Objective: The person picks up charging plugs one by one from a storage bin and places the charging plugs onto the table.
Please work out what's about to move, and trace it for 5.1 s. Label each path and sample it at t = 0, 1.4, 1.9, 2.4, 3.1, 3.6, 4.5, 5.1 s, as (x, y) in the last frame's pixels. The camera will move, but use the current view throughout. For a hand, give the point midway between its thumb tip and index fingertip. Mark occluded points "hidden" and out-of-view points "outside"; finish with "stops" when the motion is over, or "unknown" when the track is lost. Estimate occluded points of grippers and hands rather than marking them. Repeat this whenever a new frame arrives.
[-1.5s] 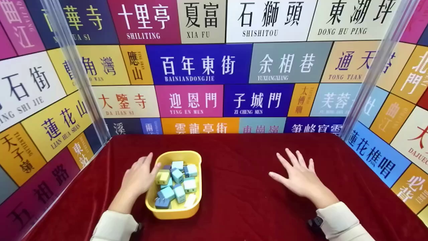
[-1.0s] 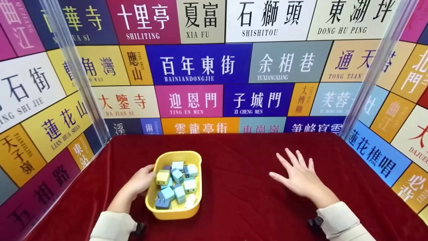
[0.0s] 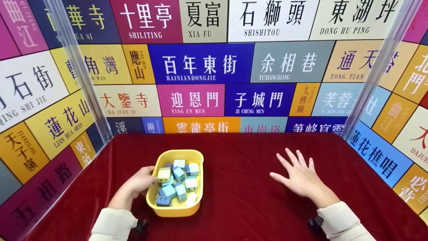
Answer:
yellow plastic storage bin: (176, 183) (197, 182) (205, 184) stops
mint green charging plug: (191, 184) (191, 184) (191, 184) (191, 184) (191, 184) (191, 184) (214, 188) (213, 188)
left hand: (165, 175) (183, 172) (190, 173) (193, 177) stops

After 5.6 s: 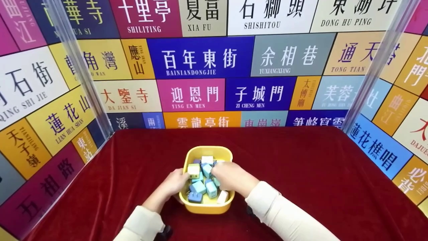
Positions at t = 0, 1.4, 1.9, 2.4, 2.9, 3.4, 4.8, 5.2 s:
mint green charging plug: (216, 181) (225, 167) (236, 162) (248, 161) (251, 162) (253, 165) (256, 166) (252, 165)
right hand: (226, 178) (226, 165) (236, 160) (249, 158) (252, 158) (254, 161) stops

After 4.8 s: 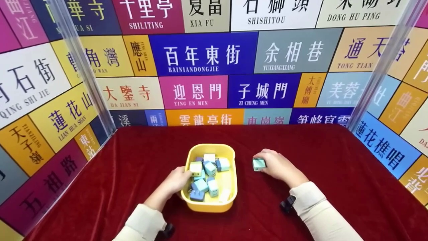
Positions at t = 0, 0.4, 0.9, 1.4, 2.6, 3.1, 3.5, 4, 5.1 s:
right hand: (261, 161) (260, 160) (260, 160) (258, 161) (253, 156) (233, 167) (218, 184) (215, 186) (223, 183)

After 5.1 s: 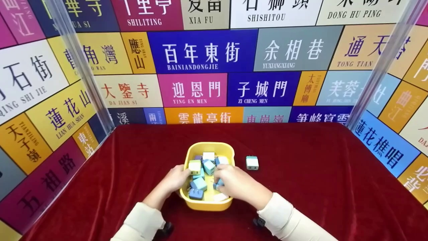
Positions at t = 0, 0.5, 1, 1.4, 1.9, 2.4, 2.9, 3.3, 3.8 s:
light blue charging plug: (219, 184) (219, 187) (216, 187) (217, 187) (217, 189) (218, 188) (220, 178) (229, 167) (239, 162)
right hand: (222, 182) (222, 183) (221, 185) (219, 186) (220, 188) (221, 186) (221, 175) (230, 164) (240, 159)

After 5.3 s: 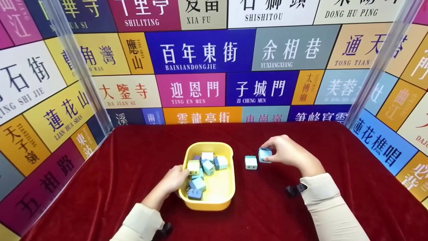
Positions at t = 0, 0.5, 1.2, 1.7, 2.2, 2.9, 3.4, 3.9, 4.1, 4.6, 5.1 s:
right hand: (267, 152) (268, 154) (267, 158) (268, 159) (267, 159) (261, 150) (247, 155) (227, 174) (223, 181) (219, 192) (219, 189)

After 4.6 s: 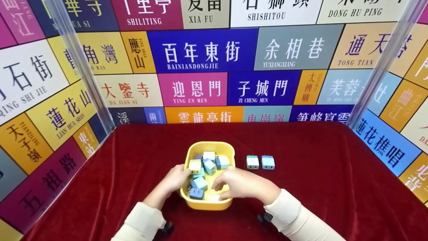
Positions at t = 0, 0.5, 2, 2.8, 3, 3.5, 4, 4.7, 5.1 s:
white charging plug: (216, 197) (216, 195) (216, 190) (217, 189) (217, 189) (217, 188) (216, 184) (223, 175) (230, 169)
right hand: (221, 192) (220, 189) (219, 187) (221, 189) (221, 190) (221, 188) (220, 183) (226, 173) (233, 167)

